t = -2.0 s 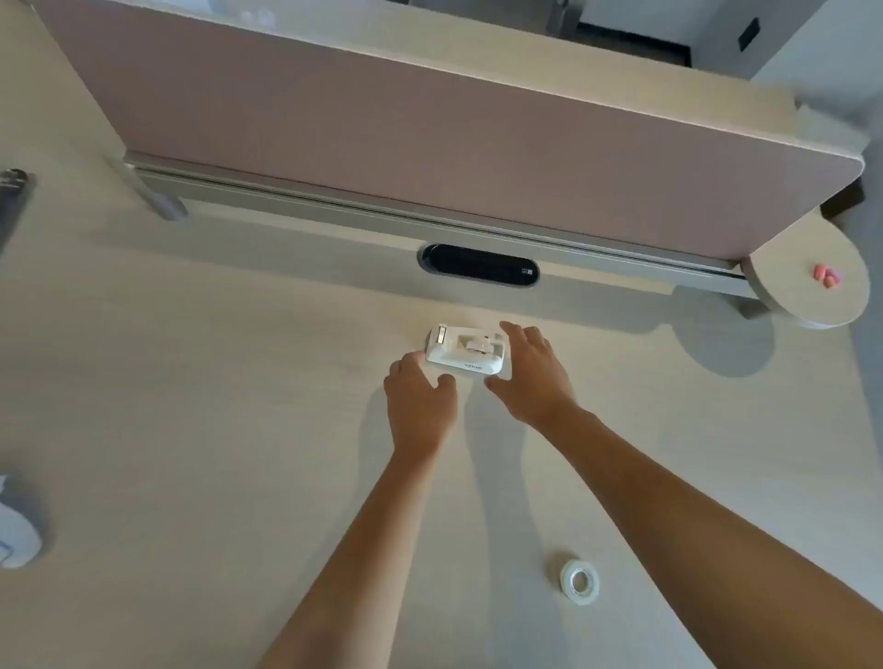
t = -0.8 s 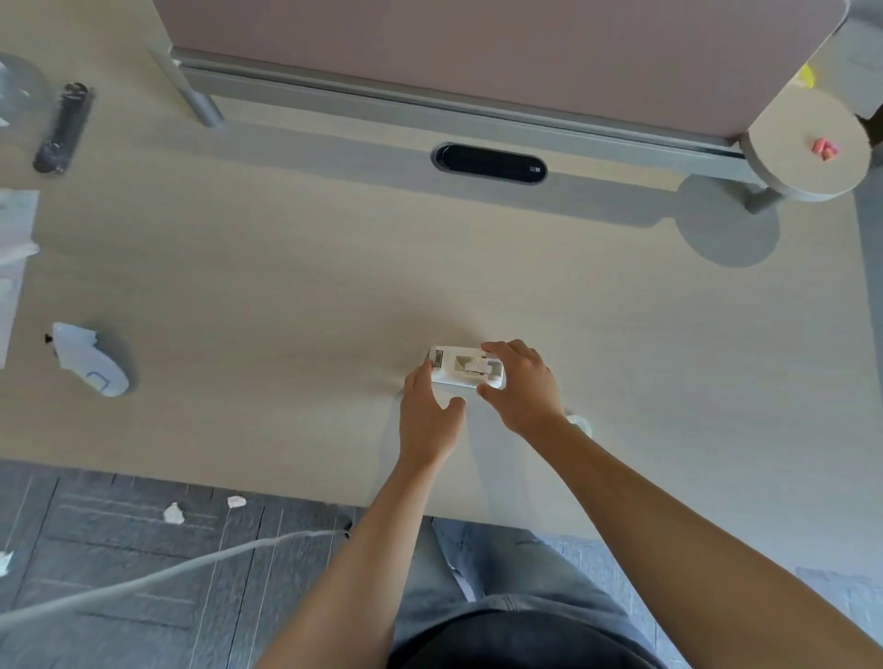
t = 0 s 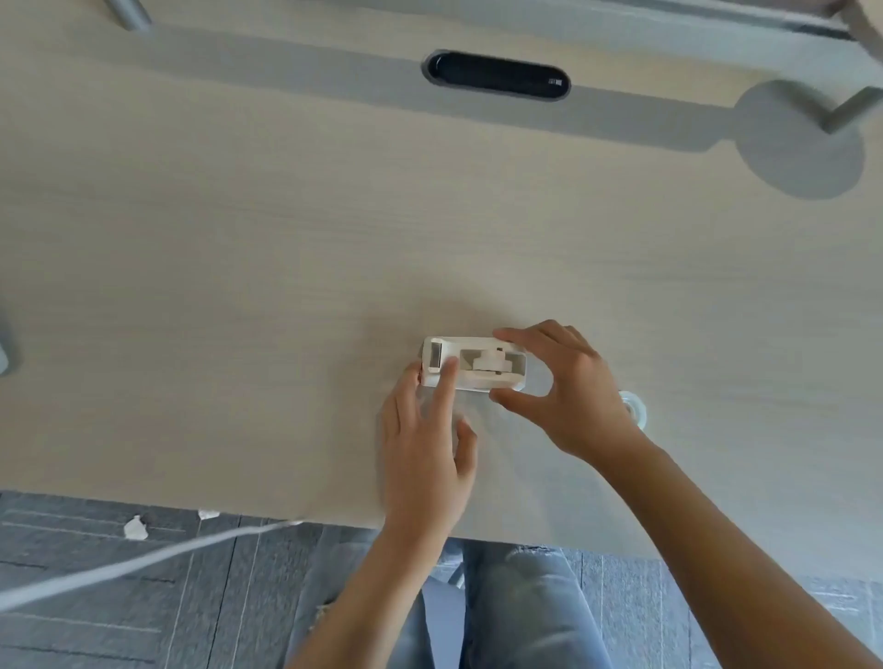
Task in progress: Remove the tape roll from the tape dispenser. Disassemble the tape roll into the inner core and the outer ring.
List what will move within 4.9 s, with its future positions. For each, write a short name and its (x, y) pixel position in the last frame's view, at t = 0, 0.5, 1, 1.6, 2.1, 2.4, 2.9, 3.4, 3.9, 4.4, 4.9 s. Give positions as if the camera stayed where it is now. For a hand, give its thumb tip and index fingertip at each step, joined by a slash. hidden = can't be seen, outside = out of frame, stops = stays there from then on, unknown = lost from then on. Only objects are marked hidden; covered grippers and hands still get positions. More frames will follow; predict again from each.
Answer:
small square plastic inner core: (488, 360) (487, 371) (490, 382) (489, 380) (517, 381) (546, 440) (570, 486) (580, 514) (592, 529) (605, 536) (614, 537)
small white plastic ring: (488, 360) (488, 367) (491, 377) (490, 375) (518, 379) (546, 437) (570, 481) (580, 507) (592, 520) (604, 526) (606, 521)
left hand: (456, 423)/(447, 361) (481, 431)/(448, 368) (473, 434)/(459, 377) (474, 435)/(458, 378) (461, 445)/(439, 406) (520, 453)/(515, 426) (552, 470)/(563, 468) (569, 515)/(575, 506) (582, 520)/(587, 515) (595, 530)/(603, 515) (601, 523)/(598, 533)
right hand: (493, 395)/(500, 336) (489, 397)/(501, 346) (522, 385)/(508, 352) (503, 381)/(502, 375) (537, 383)/(532, 379) (568, 437)/(555, 437) (590, 512)/(582, 477) (602, 532)/(581, 489) (615, 551)/(594, 518) (629, 568)/(602, 522) (605, 551)/(625, 525)

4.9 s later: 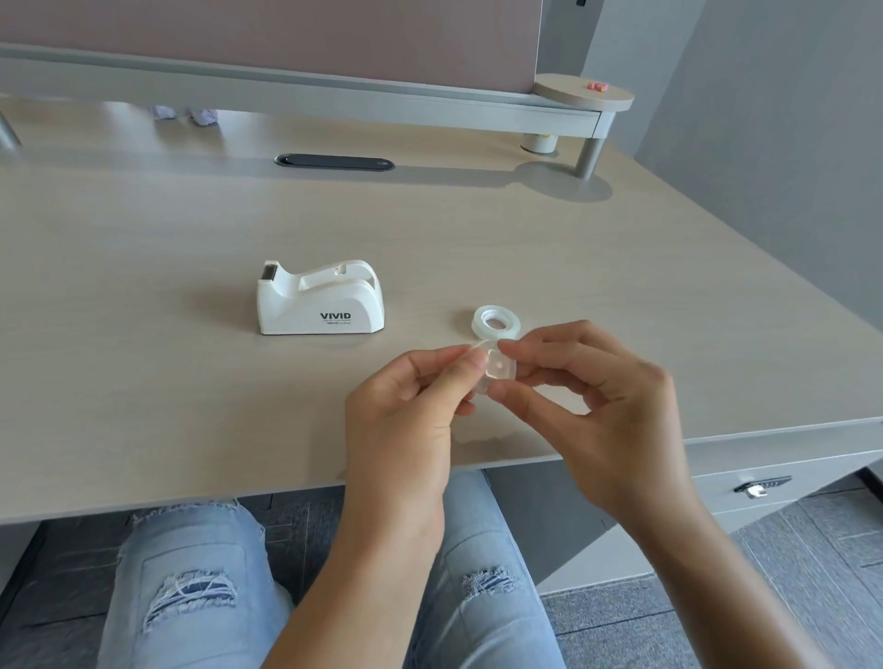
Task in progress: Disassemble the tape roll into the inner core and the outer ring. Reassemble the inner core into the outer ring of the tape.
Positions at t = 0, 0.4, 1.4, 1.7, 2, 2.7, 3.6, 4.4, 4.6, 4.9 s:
small square plastic inner core: (498, 364) (534, 366) (592, 340) (594, 332) (574, 293) (529, 292) (438, 311) (446, 323) stops
small white plastic ring: (488, 364) (498, 372) (549, 390) (549, 390) (549, 390) (549, 390) hidden hidden hidden hidden
clear tape roll: (497, 324) (497, 324) (504, 327) (517, 309) (534, 299) (494, 288) (423, 307) (435, 318) stops
left hand: (479, 355)/(477, 361) (493, 359)/(502, 370) (489, 338)/(500, 319) (521, 311)/(518, 315) (518, 277)/(538, 291) (489, 296)/(507, 294) (422, 327)/(427, 304) (429, 337)/(435, 306) (426, 340)/(434, 308) (420, 338)/(430, 309)
right hand: (496, 388)/(504, 346) (544, 380)/(547, 362) (597, 342)/(593, 339) (599, 335)/(595, 330) (574, 310)/(579, 288) (531, 316)/(538, 284) (454, 328)/(456, 306) (475, 324)/(462, 312) (474, 326)/(459, 314) (470, 325)/(454, 316)

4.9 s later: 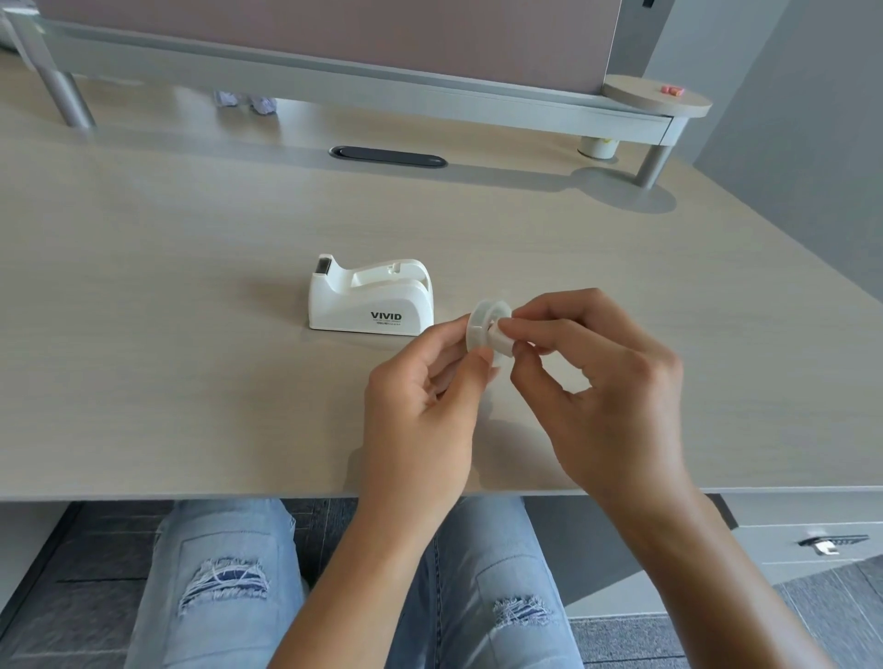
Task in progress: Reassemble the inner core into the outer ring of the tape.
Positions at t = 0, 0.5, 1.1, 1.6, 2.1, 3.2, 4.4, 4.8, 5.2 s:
small square plastic inner core: (501, 337) (494, 337) (494, 328) (492, 333) (493, 332) (494, 337) (488, 339) (485, 341) (481, 342)
clear tape roll: (490, 331) (483, 334) (480, 332) (481, 337) (481, 336) (483, 342) stops
left hand: (478, 349)/(491, 319) (471, 348)/(488, 323) (472, 346)/(489, 321) (466, 353)/(494, 337) (468, 350)/(492, 337) (466, 357)/(493, 337) (466, 360)/(492, 352) (461, 364)/(490, 357) (462, 356)/(487, 340)
right hand: (533, 339)/(516, 329) (520, 339)/(506, 323) (516, 335)/(506, 306) (512, 342)/(510, 321) (512, 342)/(511, 317) (517, 341)/(499, 315) (506, 342)/(495, 321) (502, 341)/(495, 321) (502, 341)/(487, 318)

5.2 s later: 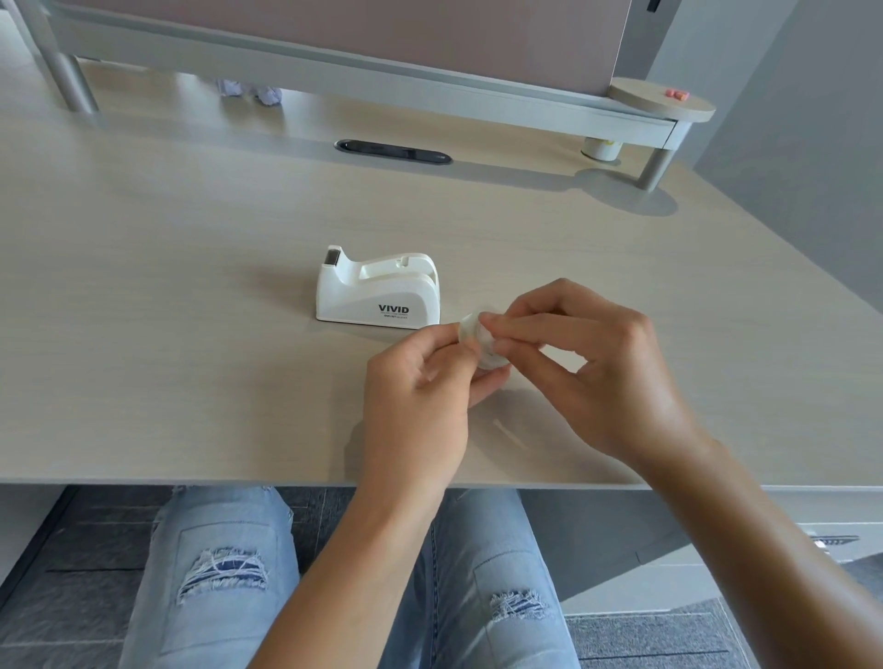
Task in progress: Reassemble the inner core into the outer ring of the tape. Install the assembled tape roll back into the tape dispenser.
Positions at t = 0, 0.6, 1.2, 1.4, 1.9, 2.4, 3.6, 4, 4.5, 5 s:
small square plastic inner core: (488, 337) (499, 328) (507, 336) (508, 338) (516, 337) (517, 338) (500, 320) (479, 309) (454, 261) (423, 258)
clear tape roll: (484, 339) (497, 326) (507, 336) (508, 338) (516, 337) (517, 338) (497, 319) (479, 306) (454, 258) (422, 252)
left hand: (469, 351)/(494, 335) (490, 340)/(497, 330) (494, 346)/(498, 337) (494, 348)/(499, 338) (507, 345)/(516, 347) (506, 341)/(516, 340) (467, 340)/(486, 330) (448, 310)/(449, 294) (392, 279)/(390, 260) (424, 332)/(393, 290)
right hand: (509, 336)/(495, 313) (524, 336)/(520, 318) (529, 335)/(521, 320) (522, 336)/(522, 326) (540, 337)/(521, 326) (540, 337)/(520, 330) (528, 318)/(524, 310) (505, 316)/(487, 303) (453, 265)/(459, 256) (425, 263)/(429, 250)

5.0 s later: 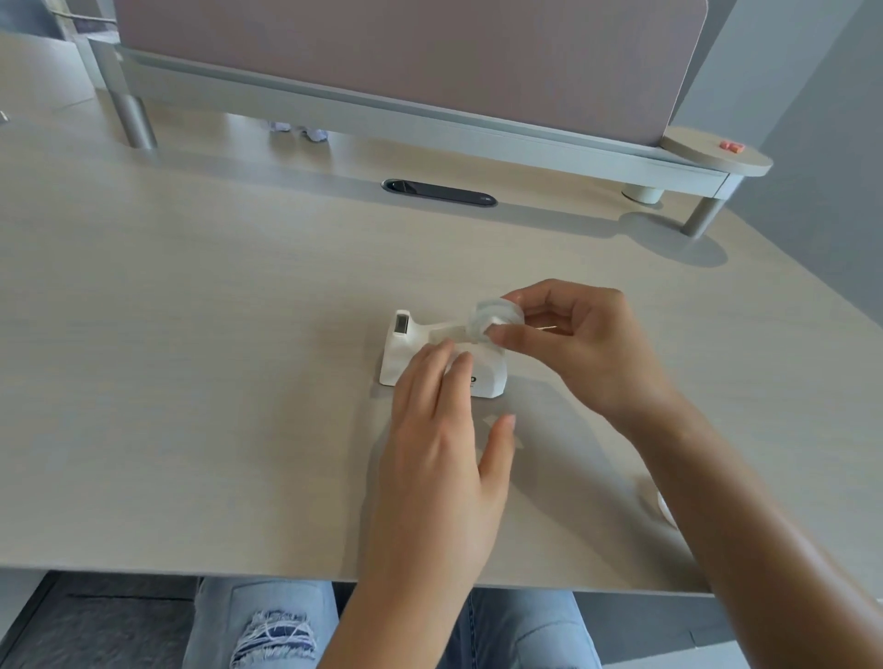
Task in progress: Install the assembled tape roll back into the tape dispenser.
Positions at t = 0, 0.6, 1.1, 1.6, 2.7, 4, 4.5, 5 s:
small square plastic inner core: (495, 328) (478, 335) (473, 339) (467, 339) hidden hidden hidden hidden
clear tape roll: (495, 323) (478, 328) (473, 332) (467, 332) hidden (467, 332) hidden hidden
left hand: (501, 414)/(466, 362) (507, 414)/(470, 363) (508, 411)/(469, 367) (503, 407)/(456, 357) (461, 313)/(470, 326) (352, 304)/(369, 309) (315, 320)/(328, 312) (314, 326)/(340, 337)
right hand: (498, 334)/(502, 320) (477, 336)/(483, 326) (474, 338)/(479, 330) (473, 334)/(476, 329) (479, 339)/(485, 301) (457, 332)/(472, 306) (427, 306)/(446, 293) (393, 310)/(414, 317)

